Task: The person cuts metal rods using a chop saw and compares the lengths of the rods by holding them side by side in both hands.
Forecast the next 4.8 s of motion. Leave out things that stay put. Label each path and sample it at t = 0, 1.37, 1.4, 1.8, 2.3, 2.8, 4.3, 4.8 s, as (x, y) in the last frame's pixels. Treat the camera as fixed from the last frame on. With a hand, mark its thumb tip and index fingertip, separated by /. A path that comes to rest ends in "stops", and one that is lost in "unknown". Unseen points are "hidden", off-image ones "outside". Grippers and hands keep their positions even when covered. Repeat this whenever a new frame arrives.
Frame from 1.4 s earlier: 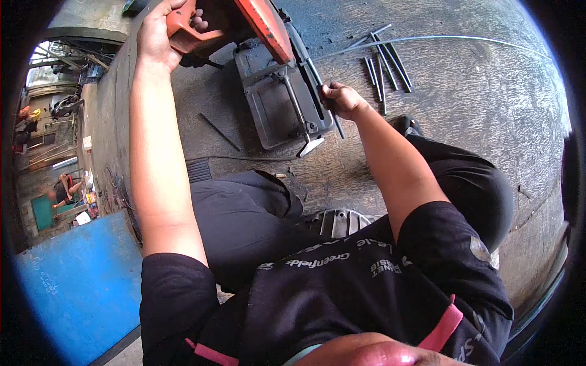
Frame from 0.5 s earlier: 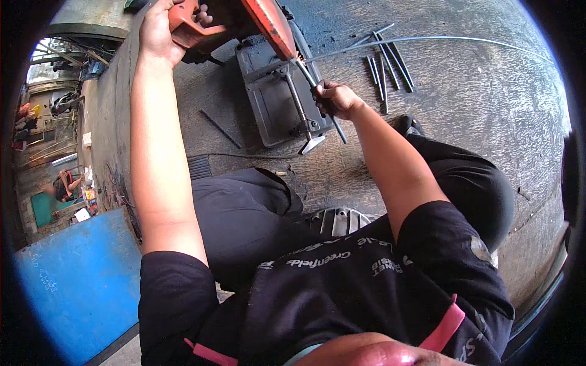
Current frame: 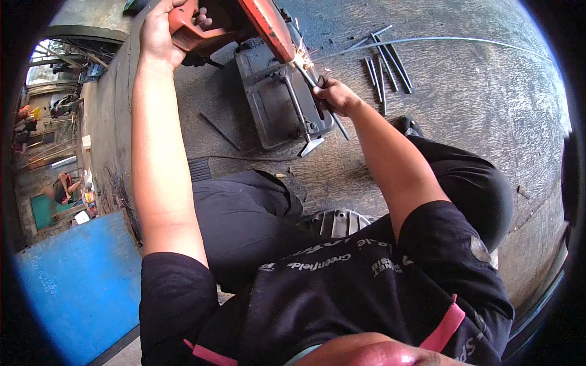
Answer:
short metal rod: (324, 100) (329, 94) (329, 95) (324, 95) (328, 94) (323, 95) (327, 91) (333, 91)
right hand: (311, 90)/(315, 91) (314, 85)/(315, 83) (314, 85)/(315, 83) (311, 77)/(307, 84) (312, 81)/(314, 84) (307, 75)/(306, 80) (311, 77)/(313, 80) (309, 78)/(315, 76)

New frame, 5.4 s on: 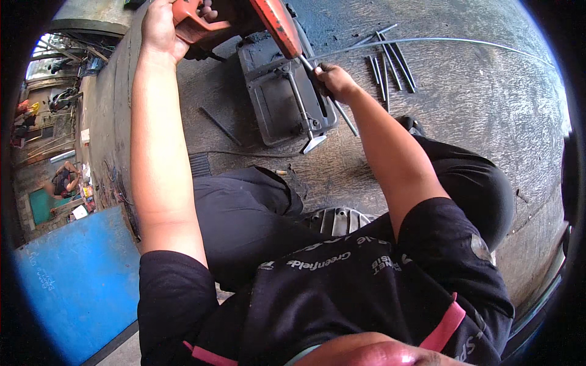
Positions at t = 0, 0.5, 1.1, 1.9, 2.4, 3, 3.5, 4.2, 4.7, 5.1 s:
right hand: (312, 70)/(312, 78) (314, 72)/(310, 84) (309, 71)/(310, 81) (314, 76)/(314, 76) (316, 77)/(315, 75) (328, 70)/(321, 77) (321, 74)/(315, 85) (323, 77)/(319, 82) (316, 76)/(318, 80) (313, 79)/(316, 78)

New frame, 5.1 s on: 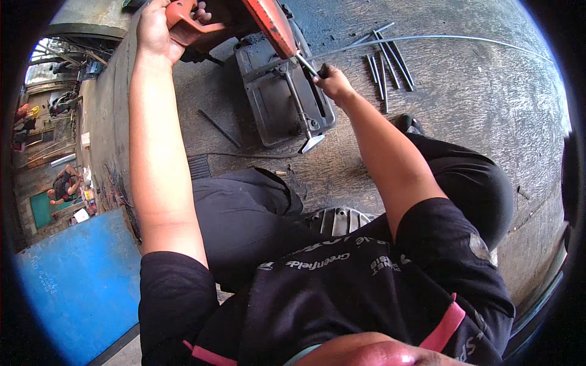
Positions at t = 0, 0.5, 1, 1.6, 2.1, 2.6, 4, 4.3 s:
short metal rod: (331, 88) (332, 92) (331, 90) (328, 96) (332, 90) (330, 96) (335, 95) (349, 81)
right hand: (312, 79)/(316, 78) (317, 75)/(318, 80) (316, 76)/(319, 77) (316, 78)/(313, 85) (317, 76)/(319, 80) (318, 77)/(315, 84) (321, 75)/(321, 85) (341, 53)/(337, 62)

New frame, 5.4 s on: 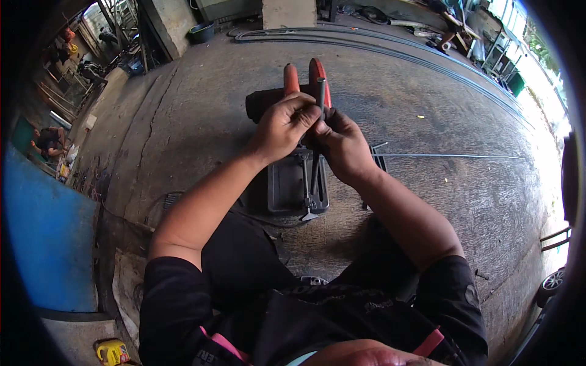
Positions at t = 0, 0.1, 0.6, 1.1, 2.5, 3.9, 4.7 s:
short metal rod: (319, 135) (314, 139) (310, 137) (308, 137) (307, 137) (366, 107) (363, 157)
orange chop saw head with handle: (302, 93) (302, 93) (302, 93) (302, 93) (302, 93) (302, 93) (312, 111)
left hand: (315, 108)/(322, 108) (315, 112)/(319, 112) (307, 101)/(303, 106) (308, 105)/(309, 101) (315, 114)/(308, 104) (317, 80)/(307, 70) (294, 74)/(297, 79)
right hand: (318, 119)/(310, 114) (315, 123)/(306, 119) (309, 143)/(311, 144) (308, 144)/(303, 147) (306, 147)/(301, 151) (364, 107)/(362, 109) (353, 156)/(361, 159)

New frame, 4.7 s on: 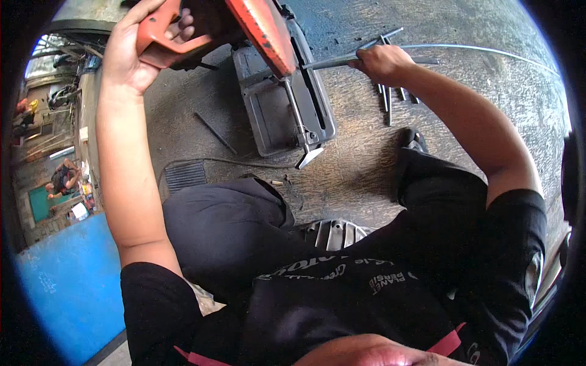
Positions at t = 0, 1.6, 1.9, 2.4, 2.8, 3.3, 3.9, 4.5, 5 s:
right hand: (353, 63)/(369, 63) (335, 63)/(351, 62) (334, 62)/(349, 60) (334, 62)/(350, 60) (334, 61)/(349, 59) (335, 62)/(350, 60) (333, 62)/(349, 58) (344, 56)/(360, 56) (338, 61)/(352, 61)

